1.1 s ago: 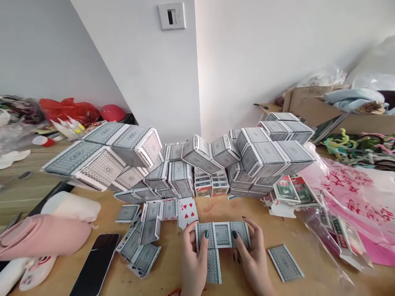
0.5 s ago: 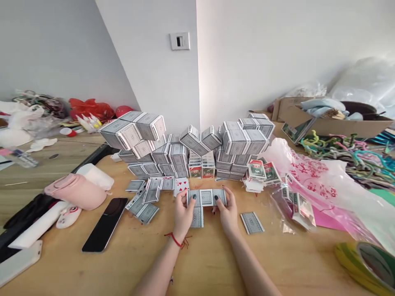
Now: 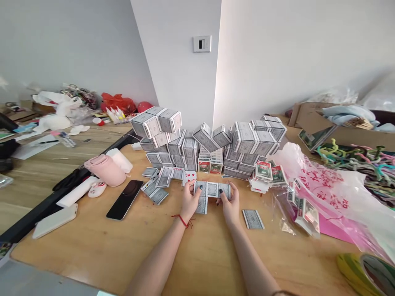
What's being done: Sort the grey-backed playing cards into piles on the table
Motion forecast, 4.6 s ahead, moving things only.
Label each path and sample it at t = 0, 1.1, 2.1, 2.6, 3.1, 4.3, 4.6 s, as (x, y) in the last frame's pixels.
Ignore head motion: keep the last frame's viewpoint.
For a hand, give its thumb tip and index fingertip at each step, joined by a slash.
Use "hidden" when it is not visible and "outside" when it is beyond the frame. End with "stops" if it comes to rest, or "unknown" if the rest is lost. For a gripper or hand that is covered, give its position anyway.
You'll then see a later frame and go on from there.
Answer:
interlocked grey-backed playing cards: (210, 193) (208, 188) (210, 187) (210, 186) (208, 185) (215, 192) (214, 191)
left hand: (201, 188)/(196, 181) (199, 184)/(197, 177) (201, 183)/(198, 176) (201, 182)/(199, 175) (199, 181)/(197, 173) (206, 186)/(205, 178) (205, 185)/(204, 177)
right hand: (223, 191)/(229, 183) (221, 190)/(227, 181) (222, 187)/(227, 180) (222, 187)/(228, 179) (220, 188)/(226, 177) (229, 195)/(236, 189) (228, 193)/(234, 186)

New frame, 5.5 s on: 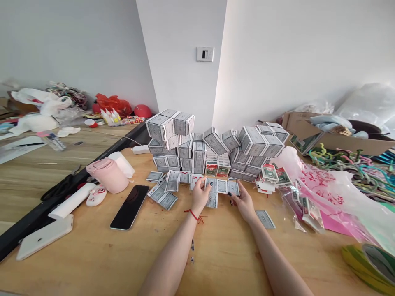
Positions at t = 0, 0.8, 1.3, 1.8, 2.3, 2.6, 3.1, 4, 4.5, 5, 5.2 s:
interlocked grey-backed playing cards: (220, 189) (212, 193) (212, 195) (211, 197) (210, 199) (211, 200) (210, 201) (211, 203) (211, 203) (206, 193) (209, 191)
left hand: (211, 185)/(207, 179) (203, 189)/(199, 183) (208, 192)/(204, 184) unknown
right hand: (230, 194)/(237, 182) (223, 192)/(225, 185) (223, 195)/(226, 185) (218, 203)/(222, 190) (217, 205)/(219, 190) (218, 207)/(218, 192) (216, 207)/(217, 193) (218, 201)/(217, 192) (219, 201)/(217, 192) (212, 205)/(210, 202) (218, 196)/(218, 197)

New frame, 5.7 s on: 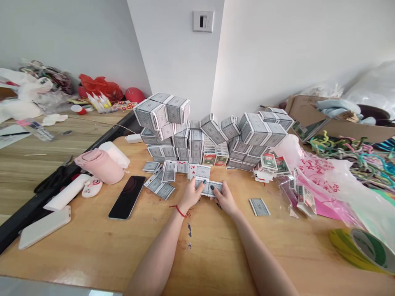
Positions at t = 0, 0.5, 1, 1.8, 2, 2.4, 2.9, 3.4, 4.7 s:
interlocked grey-backed playing cards: (207, 183) (208, 183) (210, 179) (216, 185) (215, 184) (218, 181) (219, 178) (222, 176) (225, 174)
single folded grey-backed hearts card: (192, 170) (192, 170) (192, 170) (192, 170) (192, 170) (192, 170) (195, 169) (195, 174) (203, 179)
left hand: (205, 184)/(205, 184) (207, 185)/(205, 180) (207, 185)/(208, 183) (203, 179)/(203, 187) (203, 180)/(203, 188) (196, 179)/(199, 175) (200, 183)/(205, 176) (189, 176)/(189, 177) (196, 176)/(196, 183)
right hand: (213, 188)/(216, 188) (215, 187)/(217, 186) (216, 186)/(214, 187) (219, 182)/(218, 182) (219, 182)/(219, 184) (227, 179)/(223, 182) (224, 181)/(223, 182) (229, 180)/(229, 181) (226, 181)/(230, 180)

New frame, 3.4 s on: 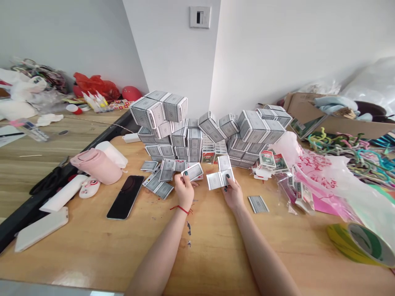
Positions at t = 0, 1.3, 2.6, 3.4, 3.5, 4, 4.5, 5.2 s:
single folded grey-backed hearts card: (193, 173) (201, 177) stops
left hand: (187, 175)/(187, 176) (195, 175)/(194, 182) (195, 175)/(194, 181) (198, 177)/(198, 182) (198, 177)/(198, 182) (199, 177)/(201, 182) (200, 178)/(200, 186) (202, 178)/(201, 186)
right hand: (228, 178)/(228, 180) (225, 179)/(229, 178) (221, 180)/(225, 178) stops

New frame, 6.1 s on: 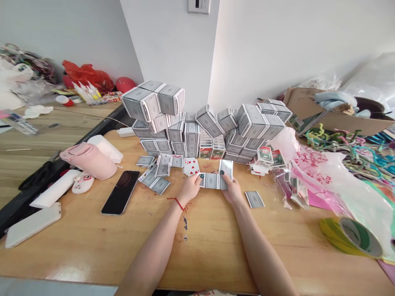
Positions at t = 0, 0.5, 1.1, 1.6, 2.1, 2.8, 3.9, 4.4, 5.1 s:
left hand: (202, 178)/(199, 184) (201, 177)/(198, 185) (202, 178)/(197, 185) (201, 177)/(199, 185) (200, 179)/(201, 184) (200, 176)/(197, 186) (200, 176)/(200, 186) (201, 176)/(200, 185) (194, 173)/(199, 180)
right hand: (224, 173)/(219, 172) (224, 174)/(218, 172) (223, 174)/(219, 172) (224, 173)/(220, 170) (223, 173)/(219, 171) (222, 174)/(218, 172) (219, 176)/(215, 174) (219, 175)/(216, 174) (216, 176)/(215, 173)

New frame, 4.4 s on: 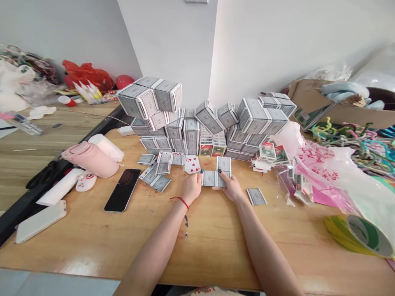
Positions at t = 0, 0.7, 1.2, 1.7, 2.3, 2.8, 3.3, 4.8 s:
interlocked grey-backed playing cards: (218, 174) (216, 170) (201, 187) (206, 195) (207, 200) (214, 192) (221, 186) (217, 170)
single folded grey-backed hearts card: (202, 178) (197, 172) (198, 167) (208, 175) (208, 178) (205, 179) (209, 180) (206, 182)
left hand: (201, 174)/(201, 182) (194, 171)/(200, 178) (197, 171)/(202, 168) (206, 181)/(209, 175) (207, 183)/(205, 181) (205, 182)/(205, 180) (210, 182)/(209, 182) (207, 180)/(200, 181)
right hand: (220, 173)/(217, 171) (216, 174)/(216, 170) (208, 186)/(201, 179) (215, 177)/(213, 175) (213, 178)/(213, 178) (213, 180)/(212, 179) (214, 181)/(214, 180) (205, 184)/(206, 187)

